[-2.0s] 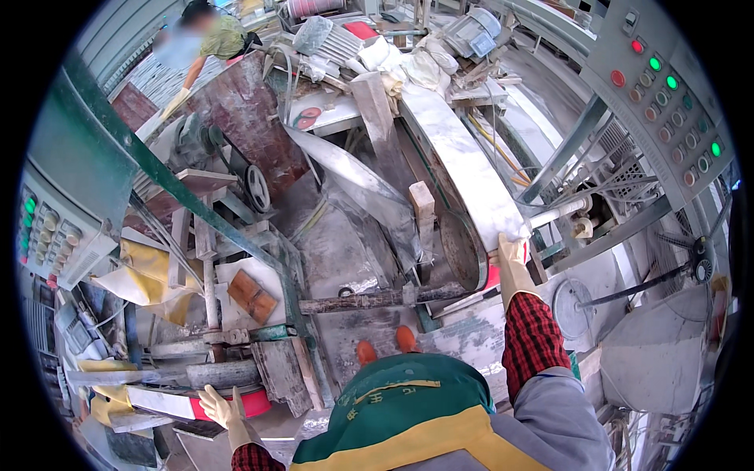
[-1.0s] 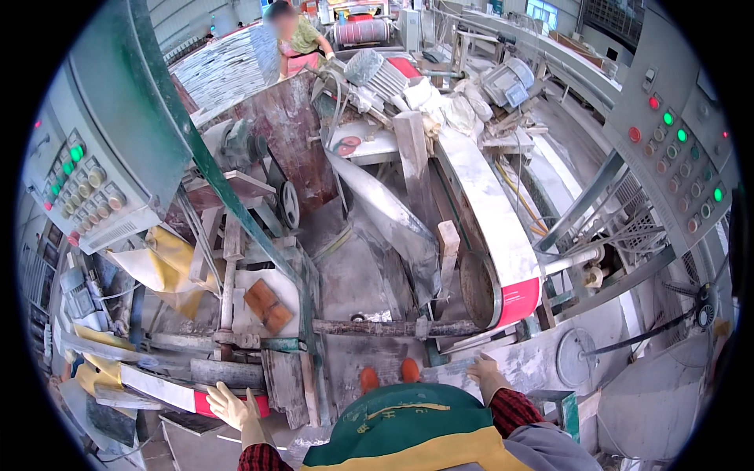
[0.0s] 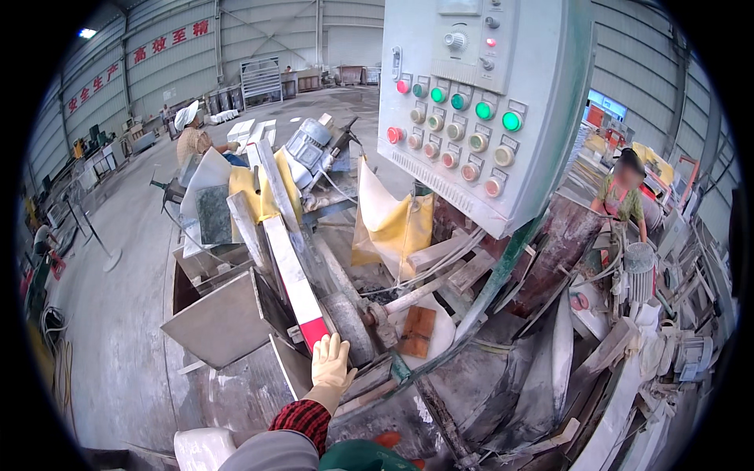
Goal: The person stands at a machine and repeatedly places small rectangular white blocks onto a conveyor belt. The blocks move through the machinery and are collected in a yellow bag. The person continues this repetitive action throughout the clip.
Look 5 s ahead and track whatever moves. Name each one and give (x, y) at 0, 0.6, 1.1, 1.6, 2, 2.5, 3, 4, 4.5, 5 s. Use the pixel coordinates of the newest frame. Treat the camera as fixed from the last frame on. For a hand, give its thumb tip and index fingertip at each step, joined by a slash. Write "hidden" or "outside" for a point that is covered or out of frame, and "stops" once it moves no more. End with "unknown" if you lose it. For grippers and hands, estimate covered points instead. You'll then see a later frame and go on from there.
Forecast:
white rectangular stone block: (305, 310) (305, 310) (305, 310) (305, 310) (305, 310) (305, 310) (305, 310) (463, 429) (570, 466) outside
left hand: (355, 370)/(347, 343) (357, 375)/(350, 349) (358, 379)/(352, 353) (359, 383)/(353, 358) (361, 385)/(354, 361) (362, 390)/(356, 365) (373, 393)/(367, 368) (405, 430)/(414, 396) (408, 368)/(420, 344) (318, 342)/(319, 316)
right hand: (437, 442)/(433, 441) (432, 443)/(428, 443) (440, 448)/(438, 448) (452, 456)/(450, 455) (457, 463)/(456, 461) outside outside (444, 457)/(452, 449) (539, 468)/outside outside

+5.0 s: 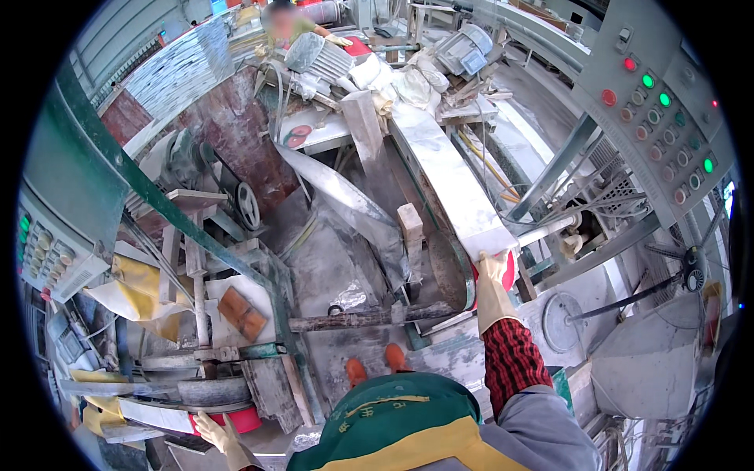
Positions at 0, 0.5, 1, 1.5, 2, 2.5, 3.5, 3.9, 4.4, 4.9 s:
white rectangular stone block: (176, 420) (176, 420) (181, 418) (218, 423) (310, 313) (488, 265) (490, 253) (485, 247) stops
left hand: (224, 420)/(198, 412) (215, 412)/(192, 410) (190, 404)/(176, 415) (236, 413)/(212, 416) (328, 359)/(301, 326) (210, 422)/(190, 420) (212, 419)/(195, 421) (191, 415)/(171, 421) (185, 402)/(176, 417) (186, 403)/(171, 411)
right hand: (482, 252)/(504, 242) (475, 256)/(493, 245) (418, 332)/(415, 320) (409, 345)/(406, 333) (323, 331)/(326, 295) (482, 277)/(507, 263) (483, 264)/(509, 260) (493, 262)/(513, 259) (489, 275)/(503, 270) (447, 335)/(452, 323)

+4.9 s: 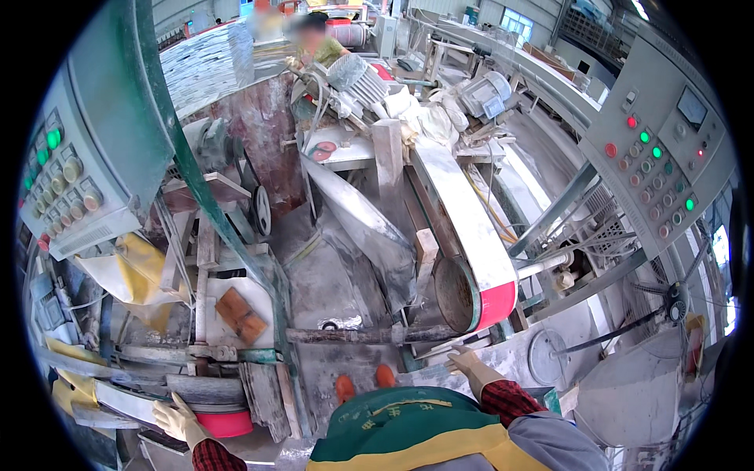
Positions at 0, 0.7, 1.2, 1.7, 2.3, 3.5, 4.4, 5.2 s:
white rectangular stone block: (159, 414) (159, 414) (159, 414) (164, 416) (185, 418) (478, 288) (497, 279) (495, 270)
left hand: (174, 397)/(155, 403) (178, 399)/(160, 403) (179, 399)/(162, 404) (173, 398)/(154, 403) (190, 406)/(169, 407) (206, 390)/(183, 378) (216, 413)/(185, 403) (164, 395)/(144, 403)
right hand: (447, 356)/(450, 346) (427, 363)/(428, 352) (423, 367)/(423, 355) (426, 365)/(425, 353) (413, 368)/(412, 356) (468, 296)/(492, 281) (488, 285)/(509, 288) (460, 376)/(461, 365)

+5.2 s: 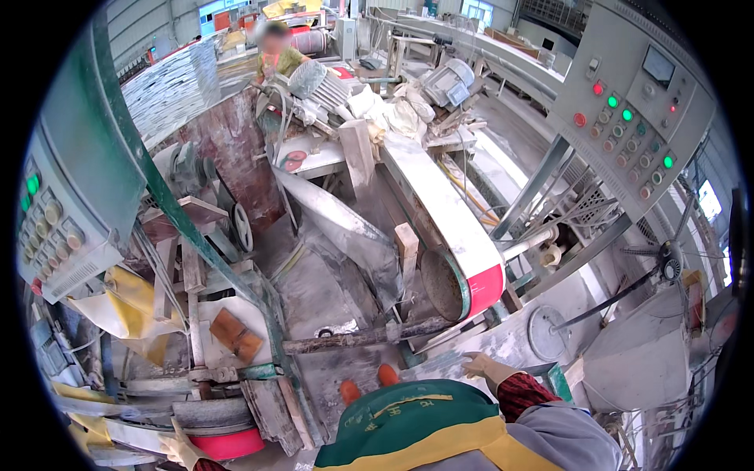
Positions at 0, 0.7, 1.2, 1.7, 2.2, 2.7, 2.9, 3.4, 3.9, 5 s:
white rectangular stone block: (167, 443) (183, 445) (241, 422) (368, 317) (485, 279) (483, 272) (482, 269) (481, 269) (488, 262) (483, 256)
left hand: (173, 423)/(154, 434) (188, 434)/(176, 439) (251, 418)/(231, 412) (338, 372)/(320, 338) (205, 430)/(182, 427) (209, 430)/(186, 428) (212, 432)/(188, 429) (218, 432)/(192, 428) (225, 434)/(197, 431) (239, 434)/(207, 431)
right hand: (461, 365)/(461, 354) (423, 363)/(421, 352) (384, 357)/(378, 347) (371, 327)/(377, 295) (481, 288)/(503, 277) (479, 278)/(500, 276) (478, 277)/(499, 276) (482, 281)/(499, 276) (462, 283)/(473, 254) (469, 267)/(470, 250)

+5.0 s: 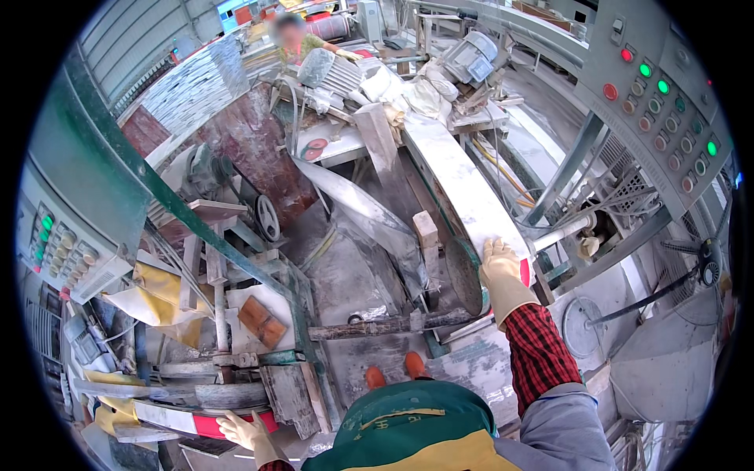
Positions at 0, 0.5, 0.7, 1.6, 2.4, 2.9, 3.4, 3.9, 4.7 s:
white rectangular stone block: (180, 420) (180, 420) (180, 420) (180, 420) (185, 423) (198, 426) (278, 387) (455, 279) (503, 253)

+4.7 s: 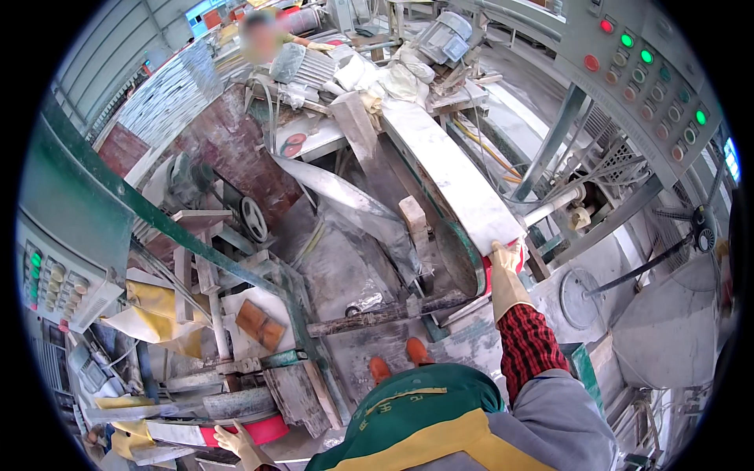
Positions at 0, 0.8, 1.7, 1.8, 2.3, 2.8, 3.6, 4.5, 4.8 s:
white rectangular stone block: (188, 434) (188, 434) (188, 434) (188, 434) (188, 434) (221, 433) (415, 259) (498, 236) (497, 235)
left hand: (236, 423)/(215, 426) (243, 422)/(219, 425) (197, 414)/(182, 426) (197, 415)/(183, 424) (206, 418)/(192, 417) (227, 422)/(212, 419) (345, 314)/(328, 278) (223, 423)/(209, 430) (223, 422)/(209, 430)
right hand: (495, 242)/(515, 232) (491, 240)/(512, 236) (464, 309)/(468, 299) (462, 303)/(466, 294) (479, 336)/(482, 327) (442, 327)/(443, 318) (413, 267)/(436, 244) (492, 250)/(516, 242) (489, 247)/(519, 243)

